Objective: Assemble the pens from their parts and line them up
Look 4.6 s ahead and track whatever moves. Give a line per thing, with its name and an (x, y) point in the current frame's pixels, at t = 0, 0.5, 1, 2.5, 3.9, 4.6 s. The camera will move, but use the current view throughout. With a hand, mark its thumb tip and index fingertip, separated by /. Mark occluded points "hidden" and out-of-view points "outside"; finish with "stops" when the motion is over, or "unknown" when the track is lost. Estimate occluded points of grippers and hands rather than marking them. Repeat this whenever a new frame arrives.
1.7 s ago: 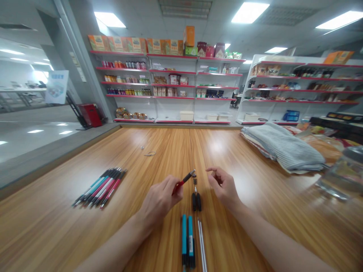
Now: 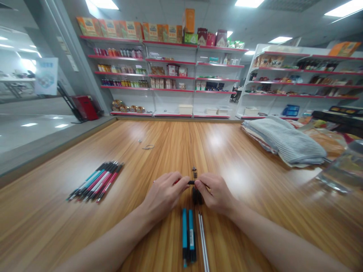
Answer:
left hand: (187, 188)/(189, 183) (189, 190)/(191, 185) (190, 190)/(193, 185) (190, 190)/(191, 190) (188, 190)/(190, 189) (186, 188)/(188, 187)
right hand: (197, 183)/(202, 191) (197, 183)/(203, 193) (196, 184)/(202, 195) (197, 185)/(203, 194) (196, 186)/(198, 190) (195, 184)/(194, 185)

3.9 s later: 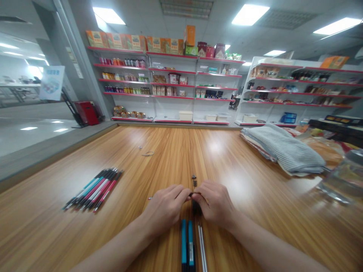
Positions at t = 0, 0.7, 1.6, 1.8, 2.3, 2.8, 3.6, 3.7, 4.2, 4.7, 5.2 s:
red pen: (175, 196) (173, 196) (166, 194) (164, 192) (166, 179) (175, 181) (169, 181) (169, 181) (171, 181) (174, 182) (174, 182)
black pen grip section: (190, 195) (189, 194) (183, 190) (181, 186) (179, 175) (187, 182) (181, 178) (181, 177) (183, 178) (188, 177) (188, 177)
small metal pen tip: hidden (194, 194) (202, 180) (207, 175) (197, 171) (192, 179) (200, 172) (200, 172) (197, 176) stops
left hand: (187, 199)/(190, 198) (186, 197)/(187, 197) (184, 195)/(183, 192) (182, 188)/(180, 189) (182, 175)/(183, 172) (185, 181)/(191, 178) (186, 177)/(183, 180) (186, 177)/(183, 179) (187, 177)/(186, 179) (191, 177)/(189, 179) (191, 177)/(188, 179)
right hand: (195, 195)/(198, 200) (195, 193)/(194, 194) (204, 182)/(203, 184) (207, 173)/(206, 178) (200, 171)/(198, 172) (194, 176)/(196, 180) (200, 173)/(201, 177) (200, 173)/(200, 177) stops

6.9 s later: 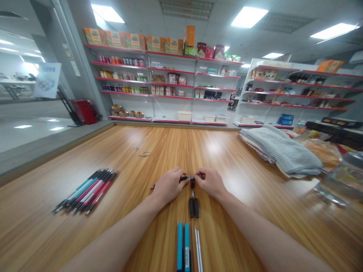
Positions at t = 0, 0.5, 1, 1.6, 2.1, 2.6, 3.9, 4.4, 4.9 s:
red pen: (171, 182) (167, 179) (170, 185) (180, 191) (179, 189) (174, 185) (181, 191) stops
black pen grip section: (183, 178) (175, 174) (184, 184) (188, 191) (190, 189) (184, 182) (189, 190) stops
left hand: (188, 179)/(186, 177) (180, 177)/(181, 175) (173, 189)/(188, 176) (185, 193)/(187, 191) (182, 190)/(183, 193) (175, 185)/(178, 186) (184, 193)/(185, 194) stops
right hand: (197, 176)/(196, 178) (206, 168)/(204, 170) (206, 185)/(204, 180) (195, 191)/(196, 194) (196, 194)/(195, 191) (196, 249)/(174, 243) (196, 191)/(198, 198) stops

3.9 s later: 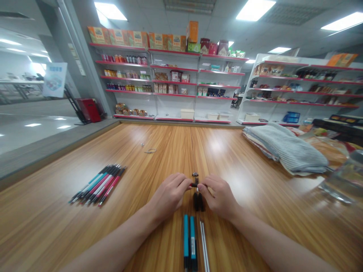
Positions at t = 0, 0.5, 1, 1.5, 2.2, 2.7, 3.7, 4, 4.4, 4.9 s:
red pen: (187, 186) (186, 186) (187, 187) (188, 186) (188, 188) (189, 188) (188, 193) (190, 192) (190, 191) (190, 188)
left hand: (189, 188)/(190, 189) (186, 188)/(188, 191) (188, 188)/(189, 191) (190, 187)/(190, 190) (185, 189)/(188, 193) (189, 191)/(190, 192) (187, 193)/(187, 199) (190, 193)/(190, 196) (190, 193)/(190, 196) (190, 190)/(190, 193)
right hand: (200, 186)/(203, 193) (200, 185)/(204, 193) (200, 187)/(203, 193) (198, 189)/(201, 195) (199, 189)/(203, 195) (199, 189)/(204, 197) (201, 191)/(206, 199) (202, 194)/(207, 200) (202, 189)/(209, 198) (202, 190)/(205, 196)

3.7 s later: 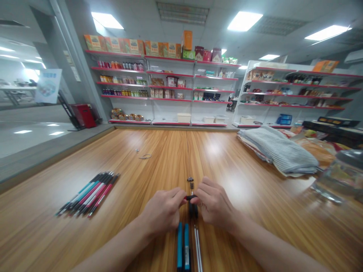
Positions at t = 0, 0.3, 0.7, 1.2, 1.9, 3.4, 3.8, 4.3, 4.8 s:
red pen: (183, 199) (184, 198) (185, 198) (185, 194) (184, 196) (185, 190) stops
black pen grip section: (191, 198) (191, 198) (191, 197) (194, 193) (192, 194) (197, 189) stops
left hand: (182, 200)/(181, 206) (185, 199)/(185, 203) (185, 199)/(185, 202) (184, 197)/(185, 199) (184, 195)/(181, 205) (188, 195)/(190, 193) stops
right hand: (196, 197)/(201, 205) (197, 200)/(202, 206) (197, 195)/(204, 204) (197, 196)/(200, 201) (195, 193)/(201, 199) (196, 191)/(197, 192) (197, 191)/(198, 192) (198, 190)/(196, 188) (199, 190)/(196, 182)

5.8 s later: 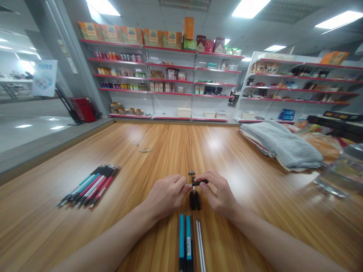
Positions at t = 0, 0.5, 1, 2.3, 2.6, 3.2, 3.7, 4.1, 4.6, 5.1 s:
red pen: (184, 187) (184, 187) (184, 194) (188, 201) (187, 201) (188, 202) (187, 200) (188, 196) (182, 183) (184, 185)
black pen grip section: (198, 183) (204, 181) (201, 196) (200, 201) stops
small pen spring: hidden (190, 184) (194, 193) (196, 204) (196, 204) (196, 205) (195, 201) (198, 196) (204, 174) (199, 174)
left hand: (189, 187)/(183, 190) (186, 188)/(180, 192) (187, 194)/(181, 198) (189, 204)/(187, 206) (189, 203)/(187, 206) (189, 205)/(185, 208) (187, 202)/(185, 205) (189, 199)/(187, 200) (183, 184)/(183, 187) (185, 185)/(188, 187)
right hand: (202, 185)/(196, 182) (207, 178)/(206, 181) (207, 190)/(201, 188) (206, 199)/(201, 191) (206, 199)/(200, 190) (205, 200)/(200, 190) (206, 199)/(201, 190) (199, 201)/(197, 197) (205, 175)/(205, 179) (202, 177)/(200, 175)

